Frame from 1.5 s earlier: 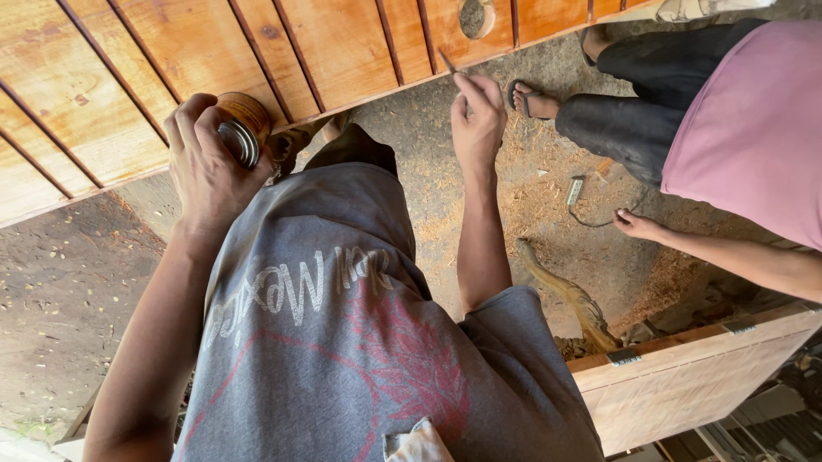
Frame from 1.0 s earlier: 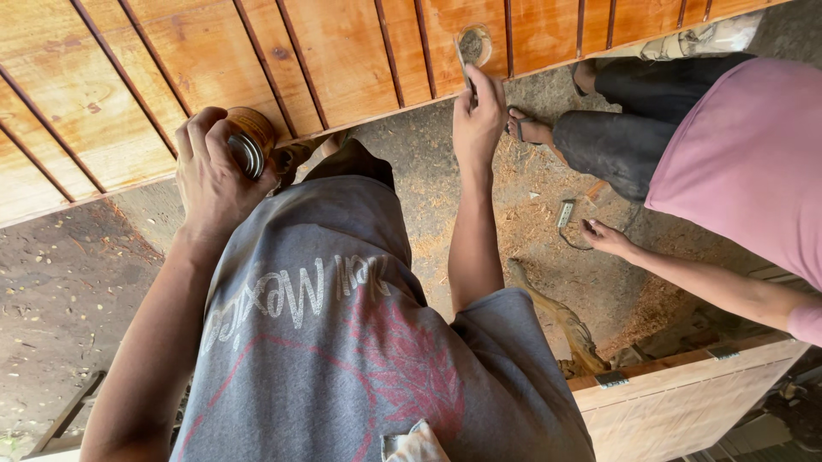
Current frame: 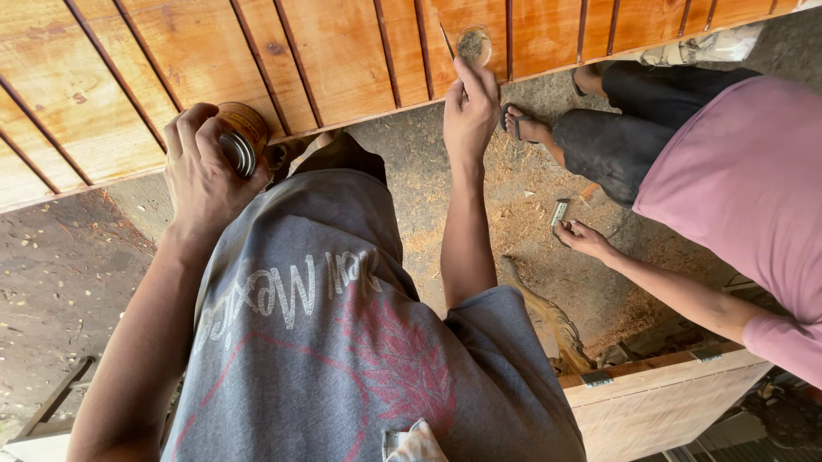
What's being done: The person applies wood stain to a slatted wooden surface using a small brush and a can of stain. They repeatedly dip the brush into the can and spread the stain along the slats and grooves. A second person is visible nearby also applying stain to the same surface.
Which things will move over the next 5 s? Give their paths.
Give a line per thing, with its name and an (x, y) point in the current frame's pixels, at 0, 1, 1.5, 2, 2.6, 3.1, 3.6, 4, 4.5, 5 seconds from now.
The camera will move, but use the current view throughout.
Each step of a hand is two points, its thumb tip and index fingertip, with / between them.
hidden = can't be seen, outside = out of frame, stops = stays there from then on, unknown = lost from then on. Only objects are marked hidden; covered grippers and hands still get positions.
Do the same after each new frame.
small orange-labelled can: (242, 133) (232, 145) (219, 159) (215, 157) (219, 147) (231, 113) (233, 111) (231, 108) stops
round metal can lid: (235, 151) (232, 157) (221, 163) (217, 160) (225, 155) (227, 137) (230, 137) (228, 134) stops
small dark-handled knife: (455, 59) (320, 126) (323, 139) (337, 209) outside outside outside outside outside outside
left hand: (260, 161)/(217, 118) (253, 166)/(213, 120) (247, 179)/(206, 133) (237, 180)/(197, 133) (250, 175)/(206, 124) (264, 137)/(184, 96) (268, 137)/(186, 93) (265, 136)/(185, 90) stops
right hand: (458, 81)/(457, 58) (331, 125)/(329, 114) (323, 142)/(329, 131) (339, 220)/(344, 206) outside outside outside outside outside outside

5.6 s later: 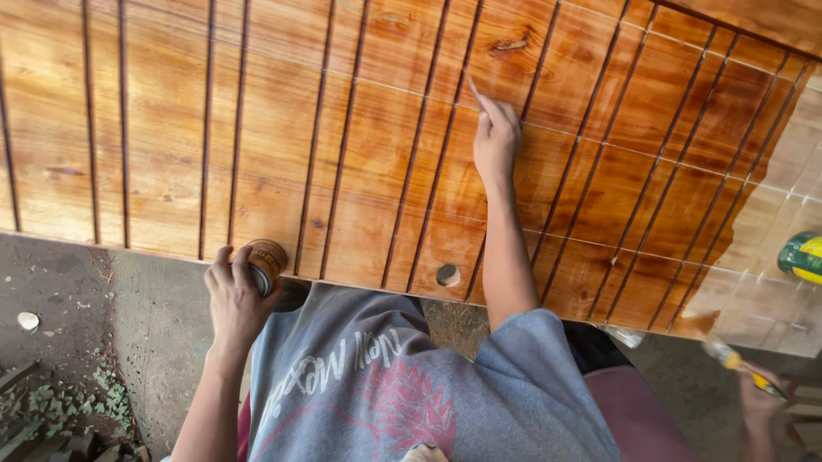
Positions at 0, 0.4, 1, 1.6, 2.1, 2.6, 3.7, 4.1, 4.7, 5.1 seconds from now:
small orange-labelled can: (263, 263) (245, 281) (211, 293) (204, 291) (208, 295) (215, 301) (217, 286) (135, 273) (121, 256) (119, 256)
round metal can lid: (256, 277) (243, 289) (212, 298) (180, 304) (190, 308) (201, 320) (218, 290) (132, 282) (120, 265) (119, 265)
small dark-handled knife: (480, 99) (415, 205) (308, 292) (230, 328) (227, 334) (240, 329) (304, 316) (254, 236) (281, 201) (278, 201)
left hand: (279, 286)/(245, 247) (265, 301)/(232, 262) (227, 313)/(206, 270) (202, 314)/(167, 283) (207, 318)/(175, 291) (218, 326)/(193, 306) (231, 308)/(226, 269) (158, 295)/(143, 264) (147, 270)/(125, 247) (146, 269)/(124, 247)
right hand: (485, 118)/(484, 102) (411, 212)/(411, 198) (307, 303)/(316, 281) (234, 341)/(234, 320) (230, 349)/(233, 326) (243, 341)/(245, 321) (308, 326)/(309, 309) (263, 250)/(256, 235) (288, 218)/(284, 204) (286, 221)/(281, 205)

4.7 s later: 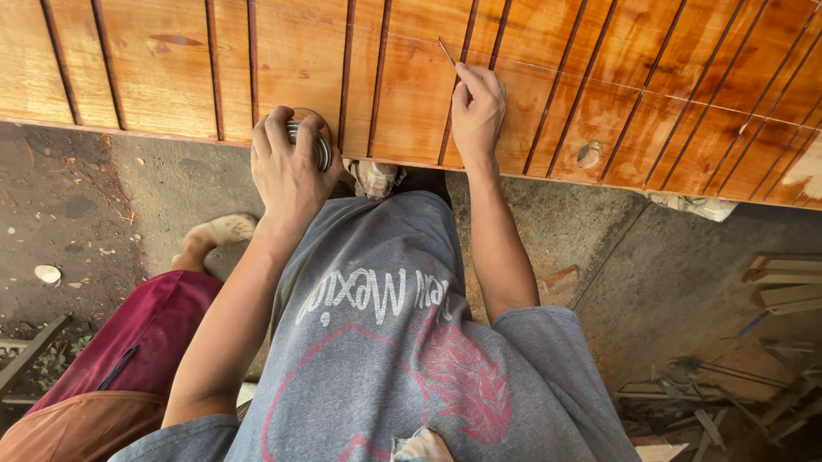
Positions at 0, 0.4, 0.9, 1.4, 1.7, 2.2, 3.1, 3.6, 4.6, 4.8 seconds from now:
small orange-labelled can: (308, 135) (307, 135) (307, 134) (309, 133) (309, 134) (320, 139) (437, 153) stops
round metal can lid: (308, 146) (308, 146) (308, 145) (309, 145) (308, 146) (311, 149) (432, 158) stops
small dark-handled knife: (455, 63) (448, 64) (455, 52) (461, 58) (461, 58) (475, 113) (498, 199) (519, 177) (516, 207) (515, 204)
left hand: (332, 152)/(318, 120) (331, 151)/(317, 120) (332, 152)/(316, 119) (333, 152)/(317, 119) (333, 152)/(316, 119) (336, 158)/(316, 116) (435, 181)/(450, 137) (431, 179)/(444, 135) stops
right hand: (461, 85)/(459, 65) (455, 90)/(453, 69) (460, 78)/(456, 57) (465, 81)/(460, 61) (466, 80)/(461, 60) (480, 130)/(484, 115) (489, 213)/(500, 201) (517, 186)/(508, 191) (515, 214)/(524, 206) (510, 214)/(515, 206)

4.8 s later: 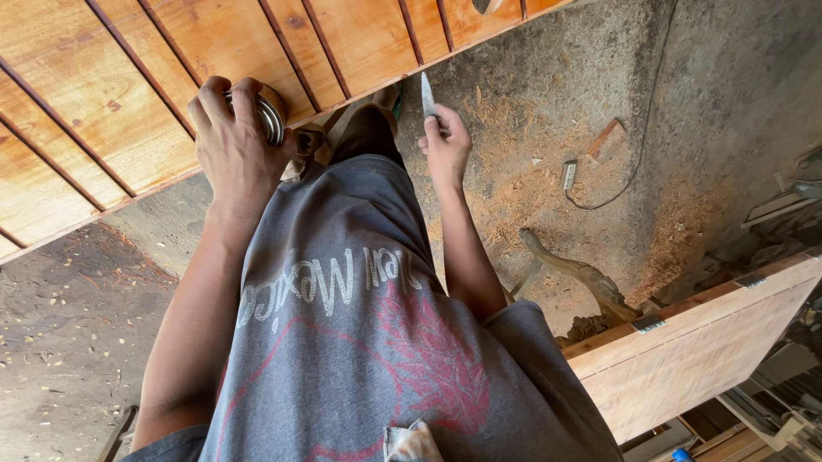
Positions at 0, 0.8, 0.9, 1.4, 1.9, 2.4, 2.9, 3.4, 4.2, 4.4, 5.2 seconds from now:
small orange-labelled can: (263, 113) (263, 111) (261, 112) (263, 111) (263, 112) (265, 110) (272, 99) (306, 95) (405, 62) (406, 62) (447, 17)
round metal can lid: (261, 121) (260, 121) (259, 121) (260, 119) (261, 120) (260, 117) (264, 111) (293, 109) (402, 78) (402, 78) (443, 25)
small dark-handled knife: (430, 105) (418, 108) (427, 104) (427, 88) (428, 88) (448, 95) (488, 62) (482, 64) (529, 38) (533, 33) outside
left hand: (288, 138)/(252, 83) (286, 139)/(252, 85) (286, 139)/(251, 85) (288, 136)/(254, 83) (288, 138)/(253, 85) (288, 136)/(255, 85) (291, 132)/(259, 80) (323, 115)/(285, 76) (419, 99)/(410, 40) (420, 99)/(410, 40) (458, 41)/outside
right hand: (430, 119)/(433, 107) (426, 117)/(427, 98) (426, 116)/(427, 96) (436, 110)/(435, 89) (430, 110)/(429, 88) (451, 109)/(451, 91) (492, 82)/(493, 61) (495, 77)/(492, 56) (533, 62)/(534, 37) (535, 58)/(536, 33) (588, 15)/outside

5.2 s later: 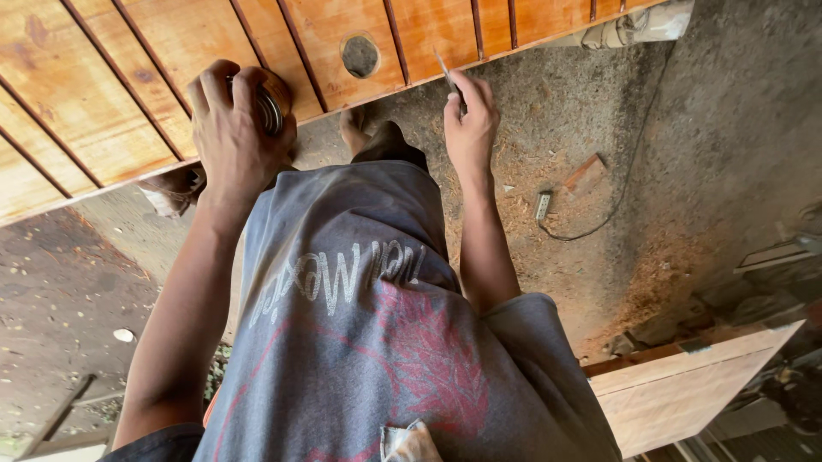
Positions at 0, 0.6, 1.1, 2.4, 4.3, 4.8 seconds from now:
round metal can lid: (259, 108) (259, 109) (260, 105) (264, 107) (230, 112) (239, 102)
small dark-handled knife: (451, 81) (413, 12) (414, 15) (472, 166) outside (606, 11)
left hand: (285, 120)/(257, 79) (273, 105)/(253, 85) (276, 102)/(255, 81) (276, 116)/(256, 89) (257, 117)/(206, 110) (260, 114)/(210, 98)
right hand: (455, 96)/(456, 73) (434, 38)/(424, 14) (434, 39)/(423, 15) (477, 179)/(480, 162) (610, 8)/outside (612, 18)/outside

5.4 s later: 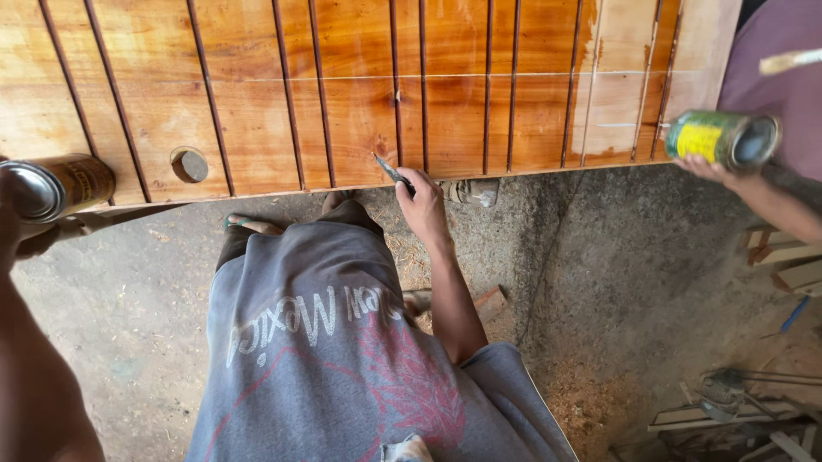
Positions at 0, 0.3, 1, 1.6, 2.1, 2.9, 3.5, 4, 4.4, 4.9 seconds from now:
small orange-labelled can: (58, 186) (58, 186) (58, 186) (192, 189) (288, 178) stops
round metal can lid: (26, 193) (26, 193) (26, 193) (179, 201) (282, 186) (285, 183) stops
small dark-handled knife: (394, 175) (397, 180) (430, 174) (441, 134) (445, 132) (444, 130) (470, 131) stops
left hand: (36, 181)/outside (66, 177)/(29, 163) (77, 202)/(62, 189) (207, 217)/(164, 182) (309, 202)/(278, 161) stops
right hand: (398, 183)/(399, 170) (401, 186)/(401, 172) (430, 188)/(432, 175) (446, 155)/(445, 137) (454, 152)/(450, 134) (452, 147)/(450, 131) (474, 152)/(473, 135) (478, 158)/(479, 134) stops

